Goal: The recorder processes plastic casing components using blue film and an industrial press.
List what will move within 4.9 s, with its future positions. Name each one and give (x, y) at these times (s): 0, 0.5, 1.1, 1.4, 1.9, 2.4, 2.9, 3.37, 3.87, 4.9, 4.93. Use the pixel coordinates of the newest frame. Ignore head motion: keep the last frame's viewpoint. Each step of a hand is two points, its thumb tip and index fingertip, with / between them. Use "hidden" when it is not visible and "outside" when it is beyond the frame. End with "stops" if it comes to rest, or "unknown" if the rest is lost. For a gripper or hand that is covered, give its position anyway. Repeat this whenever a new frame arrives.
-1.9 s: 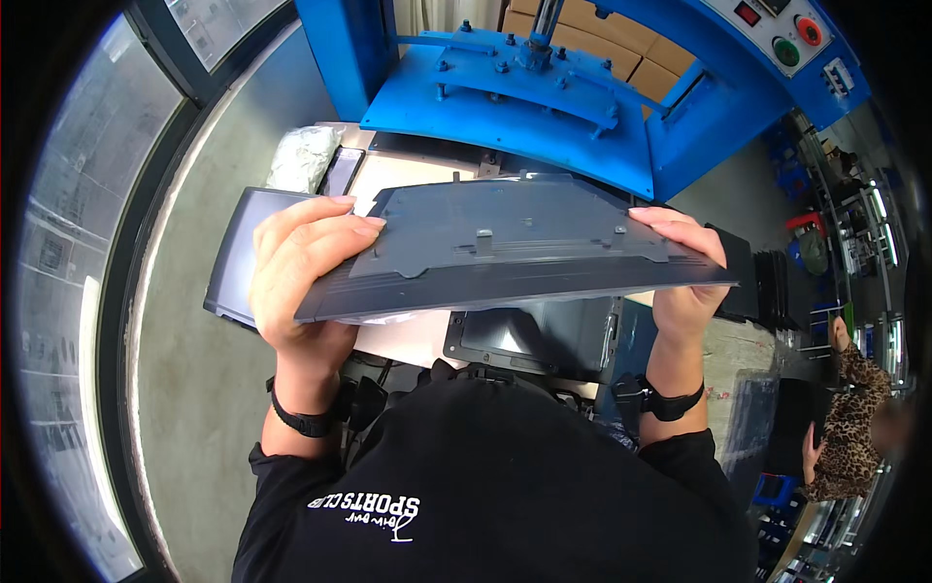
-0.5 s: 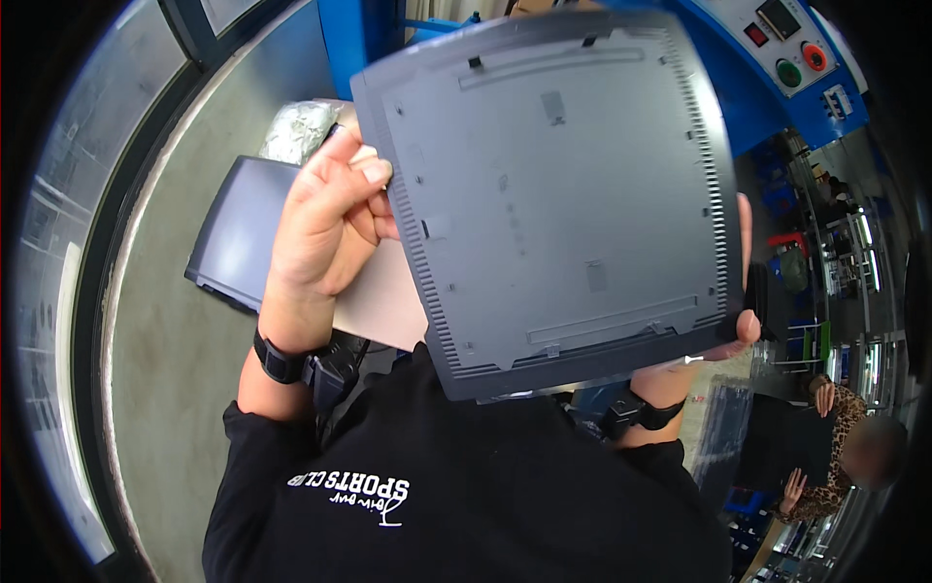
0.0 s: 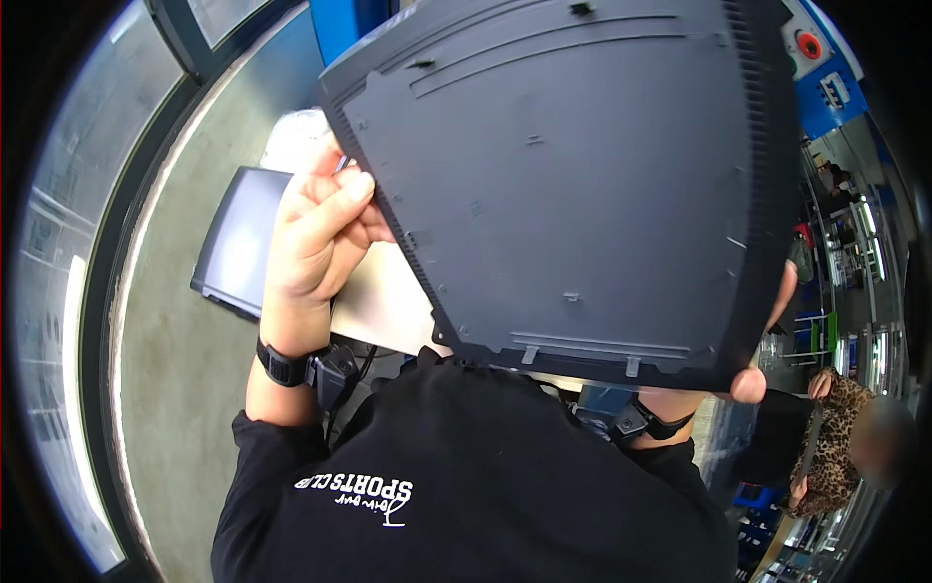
dark gray vented plastic casing: (568, 197) (549, 198) (663, 242) (699, 307) (724, 278) (716, 274) stops
dark gray vented plastic casing: (520, 298) (520, 298) (520, 298) (520, 298) (520, 298) (520, 298) (520, 298) (520, 298) (529, 290) (261, 250) (259, 245)
left hand: (356, 183)/(368, 120) (386, 200)/(403, 144) (608, 247)/(614, 220) (616, 263)/(622, 263) (418, 275)/(422, 280) (372, 337)/(376, 339) (438, 273)/(414, 252) (492, 290)/(493, 245) (461, 253)/(456, 240) (200, 289)/(209, 279) (198, 285)/(206, 280)
right hand: (728, 396)/(773, 258) (664, 303)/(660, 223) (637, 341)/(627, 312) (676, 382)/(670, 361) (711, 297)/(707, 296) (711, 293)/(706, 304) (594, 322)/(608, 310) (516, 265)/(530, 230) (516, 235)/(534, 213) (335, 196)/(338, 206) (329, 191)/(334, 198)

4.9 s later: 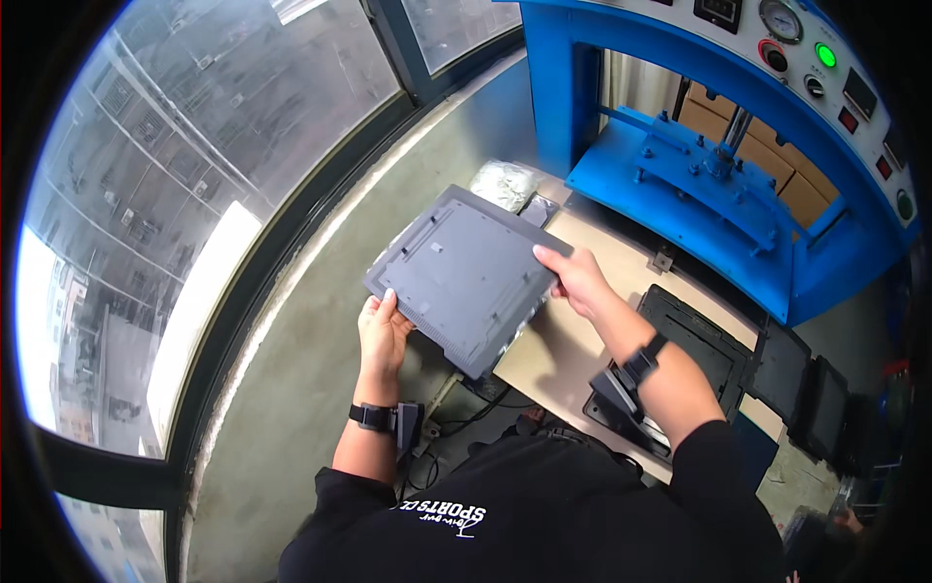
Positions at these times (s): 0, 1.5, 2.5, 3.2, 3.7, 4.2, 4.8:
blue film sheet: hidden hidden (323, 575) outside outside outside outside
left hand: (388, 290)/(397, 288) (682, 446)/(700, 438) outside outside/(341, 578) outside outside outside
right hand: (539, 254)/(539, 260) (544, 555)/(545, 556) (338, 568)/(337, 565) (318, 579)/(319, 578) outside outside outside

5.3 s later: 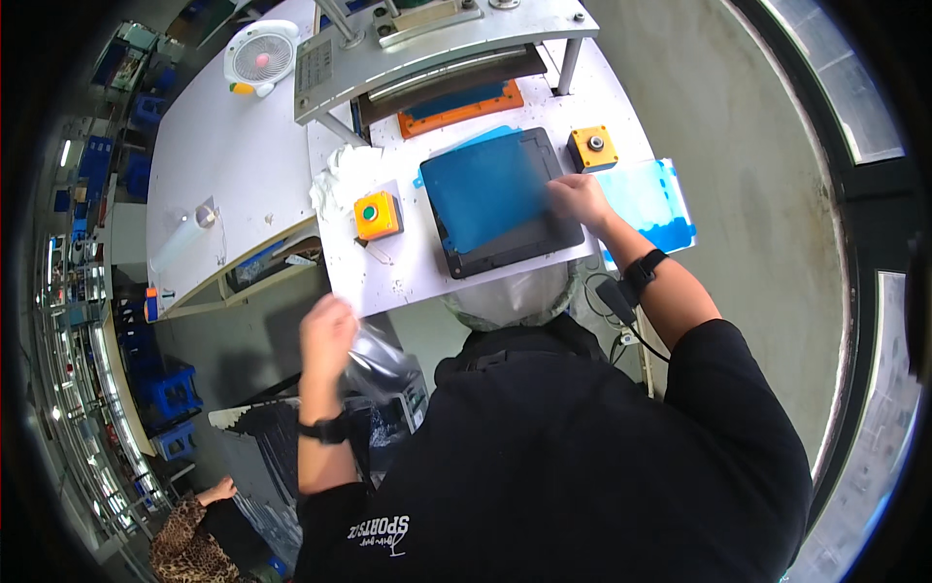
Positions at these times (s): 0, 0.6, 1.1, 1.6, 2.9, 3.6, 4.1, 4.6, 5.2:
clear film backing sheet: (376, 357) (458, 325) (506, 306) hidden hidden hidden hidden hidden hidden
dark gray ribbed flat panel: hidden hidden hidden hidden (257, 456) (224, 363) (508, 209) (497, 211) (491, 203)
left hand: (344, 314)/(346, 315) (454, 277)/(447, 280) (483, 300)/(479, 298) (486, 297)/(475, 283) (245, 420)/(248, 437) (279, 331)/(283, 341) (454, 269)/(446, 256) (446, 252)/(447, 245) (451, 240)/(450, 236)
right hand: (547, 184)/(545, 189) (561, 211)/(574, 215) (599, 234)/(598, 226) (637, 296)/(633, 295) (506, 283)/(505, 276) (423, 258)/(399, 256) (559, 212)/(556, 200) (544, 221)/(554, 195) (551, 210)/(551, 203)

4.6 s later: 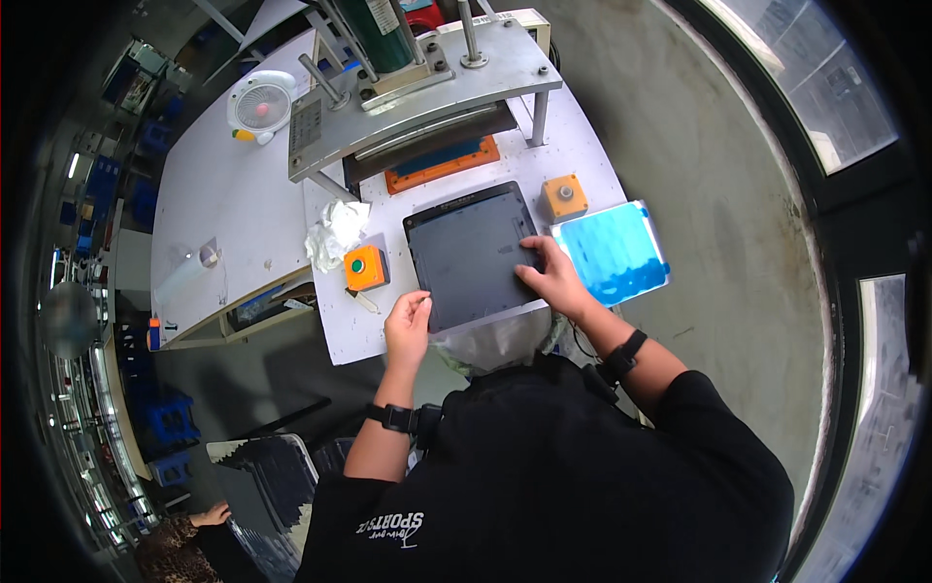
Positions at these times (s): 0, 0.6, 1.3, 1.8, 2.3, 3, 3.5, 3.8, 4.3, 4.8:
blue film sheet: hidden hidden hidden hidden hidden hidden hidden hidden (521, 164) (432, 174)
dark gray ribbed flat panel: (473, 262) (470, 252) (471, 248) (469, 249) (469, 249) (584, 229) (658, 287) (650, 265) (521, 164) (432, 174)
dark gray ribbed flat panel: (438, 156) (438, 156) (438, 156) (438, 156) (438, 156) (438, 156) (450, 164) (443, 182) (425, 228) (344, 364)
blue film sheet: (438, 156) (438, 156) (438, 156) (438, 156) (438, 156) (438, 156) (450, 164) (443, 182) (425, 228) (344, 364)
left hand: (427, 300)/(428, 294) (434, 289)/(433, 285) (482, 293)/(461, 231) (477, 280)/(458, 228) (419, 244)/(412, 249) (419, 216)/(426, 211) (424, 164)/(429, 163) (425, 163)/(432, 161) (402, 249)/(400, 236) (315, 399)/(308, 376)
right hand: (516, 270)/(527, 245) (527, 258)/(526, 252) (470, 261)/(465, 226) (463, 261)/(467, 223) (483, 293)/(474, 252) (629, 212)/(618, 204) (711, 296)/(701, 288) (702, 273)/(691, 268) (561, 197)/(532, 177) (430, 198)/(410, 188)

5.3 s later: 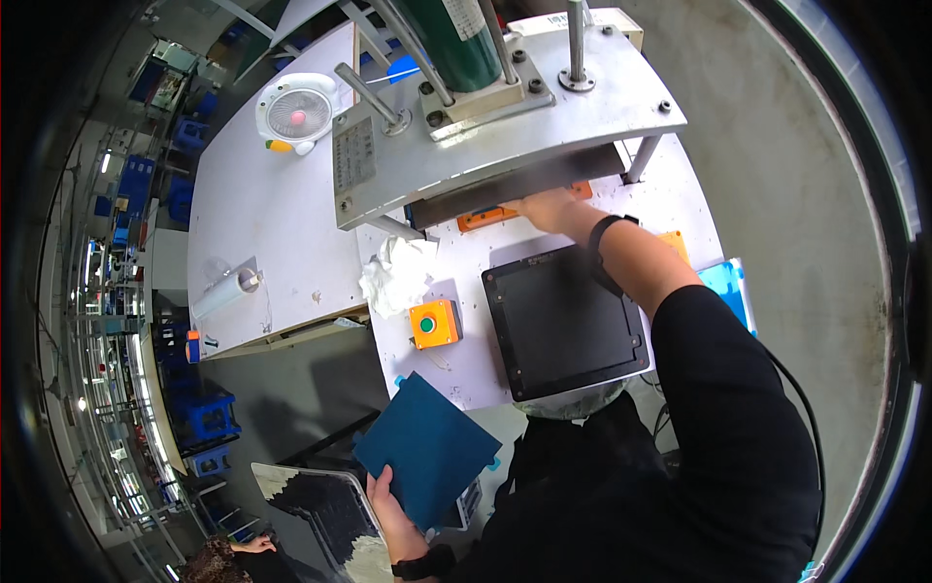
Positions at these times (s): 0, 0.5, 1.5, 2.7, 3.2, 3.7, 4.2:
dark gray ribbed flat panel: (425, 449) (392, 455) (622, 501) outside outside outside outside
blue film sheet: (425, 449) (392, 455) (622, 501) outside outside outside outside
left hand: (386, 469)/(381, 451) (360, 471)/(356, 452) (528, 467)/(506, 417) (518, 559)/(495, 573) outside outside outside
right hand: (532, 208)/(500, 204) (618, 261)/(622, 217) (608, 437)/(647, 379) (507, 558)/(496, 556) outside outside outside

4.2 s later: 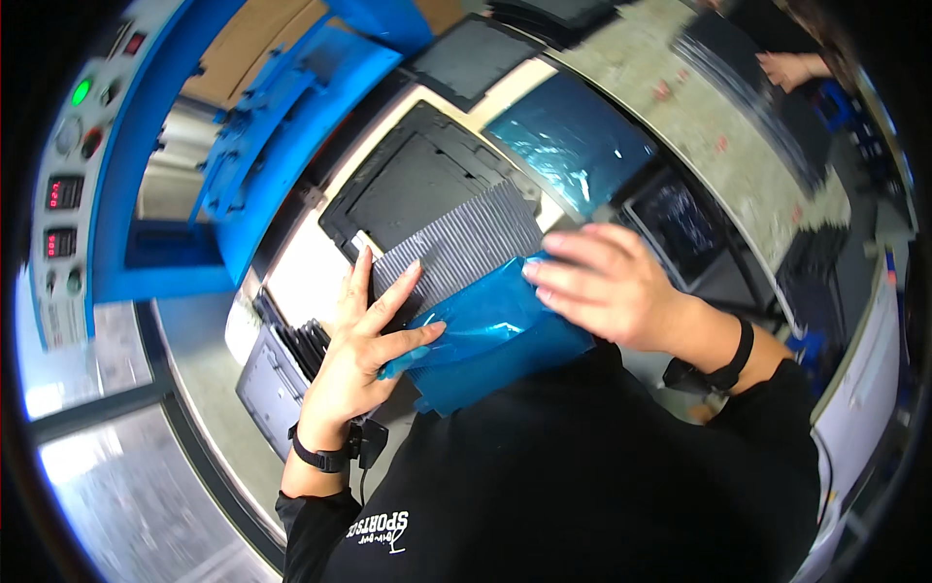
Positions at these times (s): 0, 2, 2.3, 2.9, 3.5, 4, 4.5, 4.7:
dark gray ribbed flat panel: (478, 291) (259, 292) (238, 301) (317, 307) (412, 200) (409, 213) (407, 212) (415, 206)
blue film sheet: (488, 335) (591, 288) hidden hidden hidden hidden hidden hidden
left hand: (401, 356)/(435, 333) (207, 251)/(243, 202) (182, 263)/(232, 215) (229, 298)/(252, 257) (385, 263)/(367, 240) (443, 270)/(412, 239) (443, 273)/(408, 238) (417, 239)/(389, 229)
right hand: (567, 303)/(561, 292) (606, 277)/(602, 273) (507, 209)/(517, 195) (528, 296)/(519, 287) (469, 176)/(450, 150) (467, 207)/(451, 190) (464, 233)/(450, 200) (442, 206)/(452, 190)

